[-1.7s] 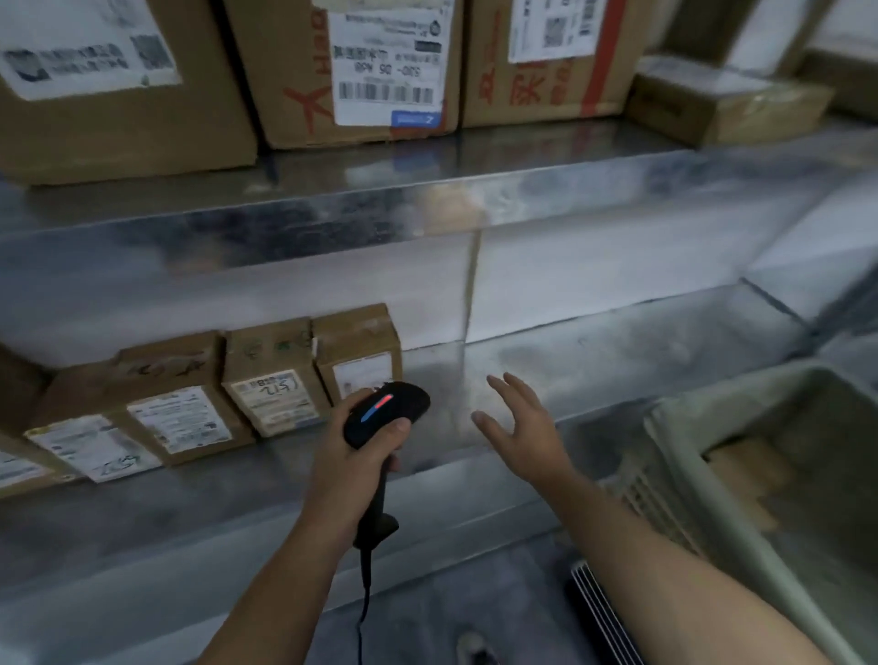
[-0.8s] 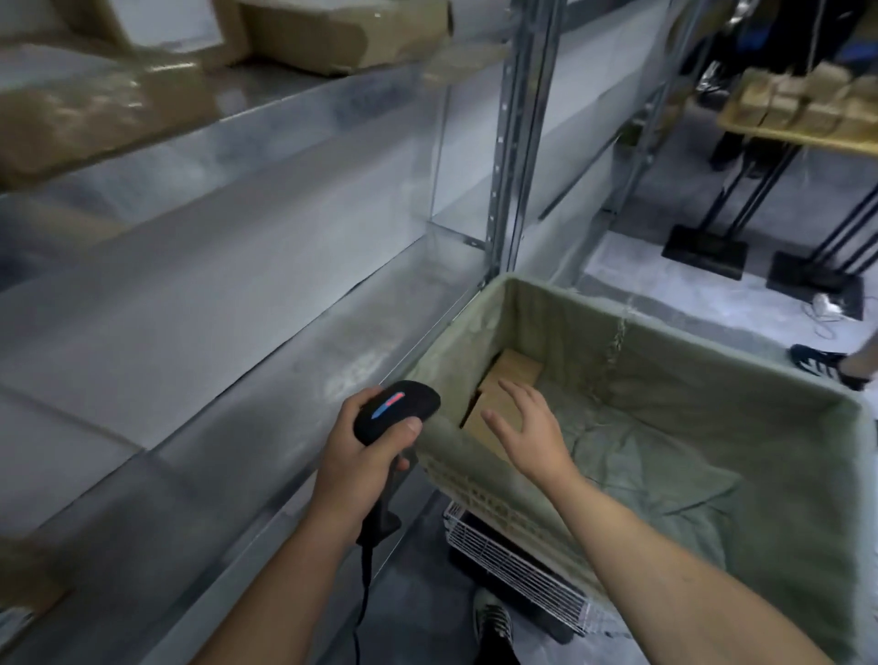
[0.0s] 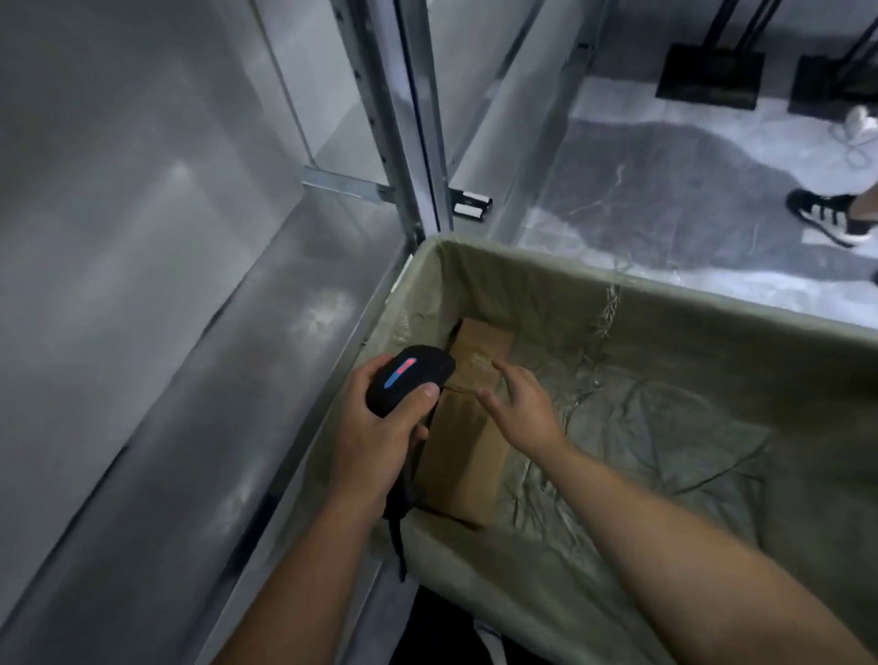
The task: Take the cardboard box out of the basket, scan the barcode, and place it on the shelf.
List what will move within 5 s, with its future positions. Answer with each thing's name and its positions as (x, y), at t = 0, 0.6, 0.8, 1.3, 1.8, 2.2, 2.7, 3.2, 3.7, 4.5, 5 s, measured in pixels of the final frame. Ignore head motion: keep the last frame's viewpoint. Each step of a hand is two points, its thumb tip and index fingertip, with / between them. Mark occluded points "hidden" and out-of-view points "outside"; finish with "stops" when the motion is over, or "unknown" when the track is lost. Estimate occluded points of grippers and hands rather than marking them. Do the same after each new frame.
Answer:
black handheld barcode scanner: (406, 409) (423, 377) (428, 373) (430, 378) (442, 379) (450, 388) (437, 415) (338, 554) outside outside outside
small cardboard box with white and yellow label: (479, 354) (486, 347) (497, 351) (516, 365) (541, 369) (543, 377) (555, 374) (464, 420) outside outside outside
left hand: (432, 386)/(403, 357) (441, 353)/(426, 338) (450, 351)/(432, 337) (447, 357)/(433, 342) (458, 358)/(444, 341) (469, 366)/(450, 347) (473, 401)/(438, 361) (383, 576)/(333, 510) outside outside outside
right hand: (476, 388)/(493, 361) (457, 371)/(483, 342) (473, 364)/(517, 337) (509, 381)/(533, 349) (526, 375)/(580, 374) (536, 391)/(580, 370) (570, 408)/(598, 352) (512, 443)/(490, 373) outside/(312, 626) outside outside

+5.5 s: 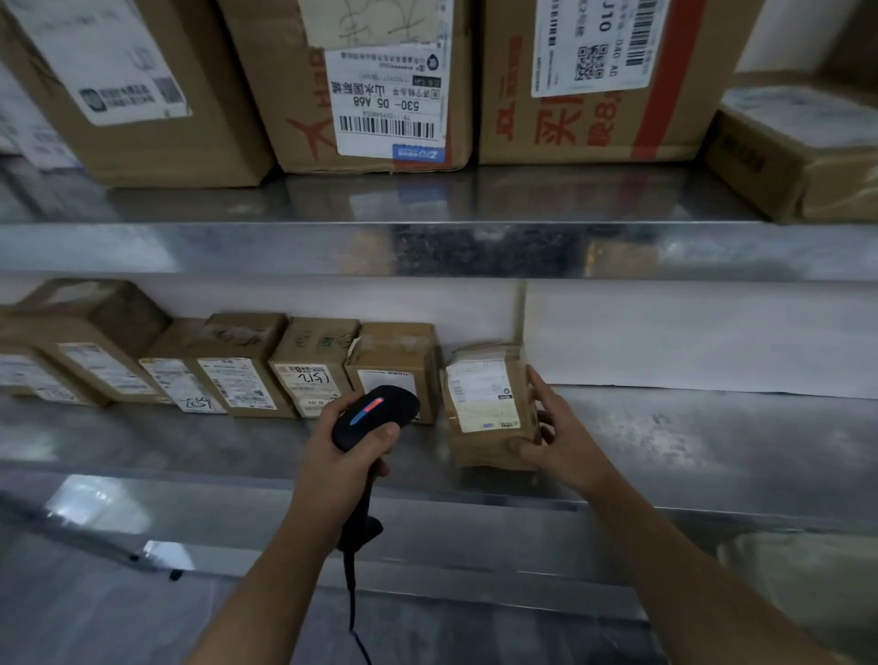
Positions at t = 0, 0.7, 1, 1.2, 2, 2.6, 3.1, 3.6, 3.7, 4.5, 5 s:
black handheld barcode scanner: (369, 446) (369, 441) (368, 443) (364, 442) (384, 477) (607, 597) (824, 616) outside outside (859, 631) (859, 633)
small cardboard box with white and yellow label: (488, 407) (475, 389) (474, 382) (470, 378) stops
left hand: (389, 425)/(368, 394) (388, 422)/(369, 392) (396, 422)/(371, 394) (387, 424)/(367, 393) (411, 464)/(399, 426) (653, 617)/(640, 550) (871, 635)/(860, 578) outside outside outside outside
right hand: (511, 449)/(524, 376) (481, 426)/(511, 363) (480, 415)/(512, 360) (481, 408)/(510, 354) (511, 460)/(541, 425) outside outside outside outside outside outside

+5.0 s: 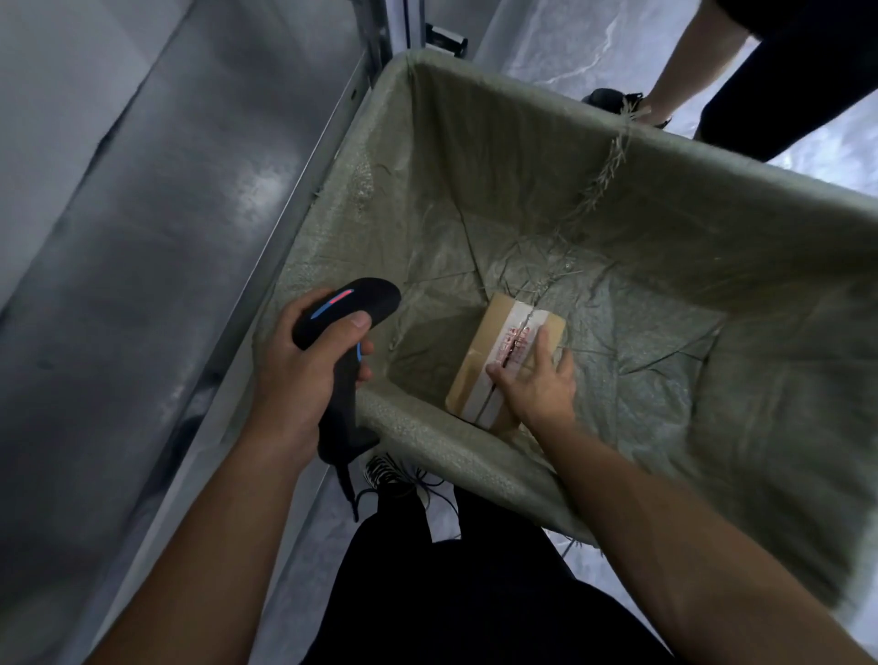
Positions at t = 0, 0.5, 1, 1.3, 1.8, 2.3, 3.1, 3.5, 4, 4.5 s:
black handheld barcode scanner: (343, 357) (351, 360) (371, 367) (364, 389) (278, 491) outside outside outside outside outside
larger cardboard box with red-printed tape: (505, 363) (530, 376) (516, 344) (489, 312) (441, 335) (364, 433) (70, 592) outside outside outside
left hand: (363, 313)/(346, 290) (375, 321)/(356, 293) (406, 330)/(367, 297) (390, 354)/(354, 315) (307, 445)/(270, 408) outside outside outside outside outside
right hand: (490, 361)/(547, 326) (510, 360)/(590, 348) (503, 336)/(569, 292) (484, 319)/(542, 245) (449, 339)/(514, 226) (382, 420)/(483, 263) (108, 569)/(103, 387) outside outside outside

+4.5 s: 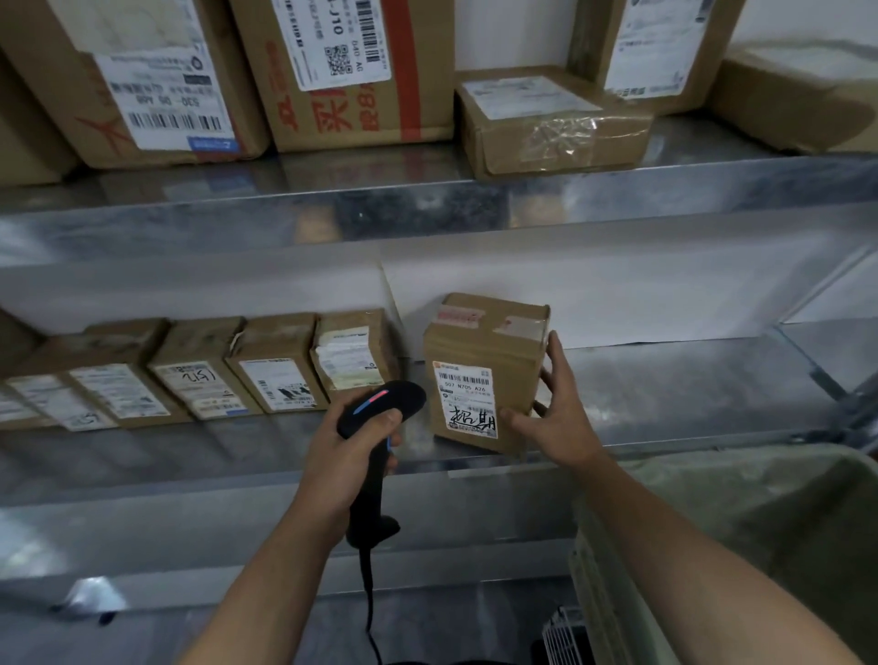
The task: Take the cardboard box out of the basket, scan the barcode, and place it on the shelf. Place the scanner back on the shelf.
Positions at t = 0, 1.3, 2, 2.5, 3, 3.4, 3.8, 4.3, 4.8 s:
black handheld barcode scanner: (375, 450) (360, 447) (356, 465) (394, 576) (397, 606) outside outside outside outside
larger cardboard box with red-printed tape: (486, 373) (440, 348) stops
left hand: (396, 410)/(384, 389) (381, 409)/(367, 387) (385, 432)/(377, 408) (432, 554)/(430, 513) (437, 584)/(425, 527) (349, 664)/(317, 594) outside outside outside
right hand: (496, 414)/(542, 334) (456, 377)/(485, 316) (497, 412)/(532, 370) (546, 586)/(582, 549) (542, 584)/(579, 535) (474, 608)/(492, 537) outside/(290, 576) outside/(34, 659) outside

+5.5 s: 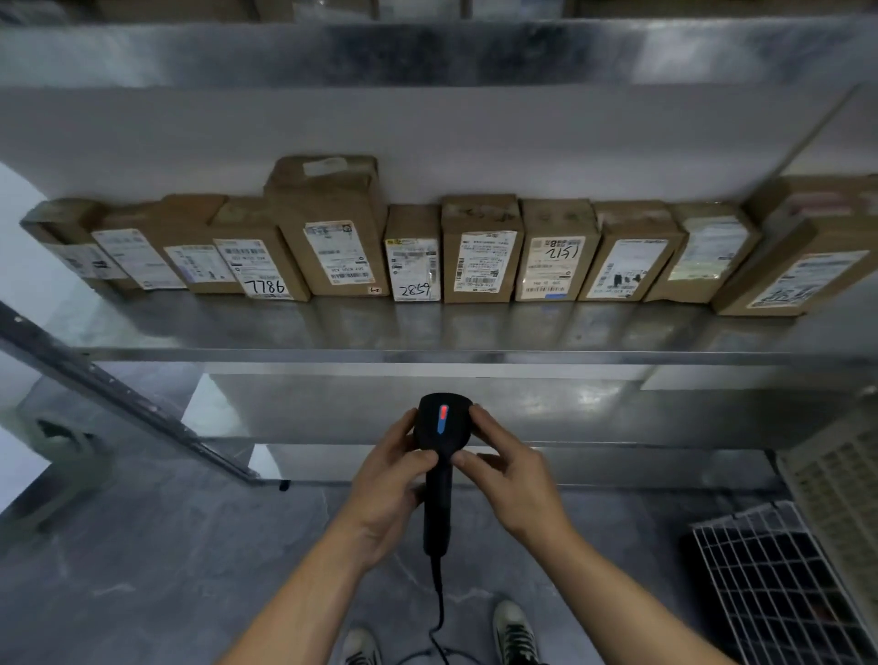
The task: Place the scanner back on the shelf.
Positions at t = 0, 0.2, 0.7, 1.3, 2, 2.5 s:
black handheld barcode scanner: (440, 459) (392, 464) (389, 444) (396, 429) (400, 410) (405, 400)
left hand: (439, 460)/(436, 414) (385, 466)/(388, 423) (380, 437)/(383, 416) (393, 419)/(390, 402) (400, 397)/(403, 392) (404, 388)/(404, 380)
right hand: (453, 455)/(472, 403) (403, 464)/(424, 413) (399, 439)/(414, 404) (403, 413)/(407, 399) (408, 389)/(408, 383) (411, 380)/(410, 372)

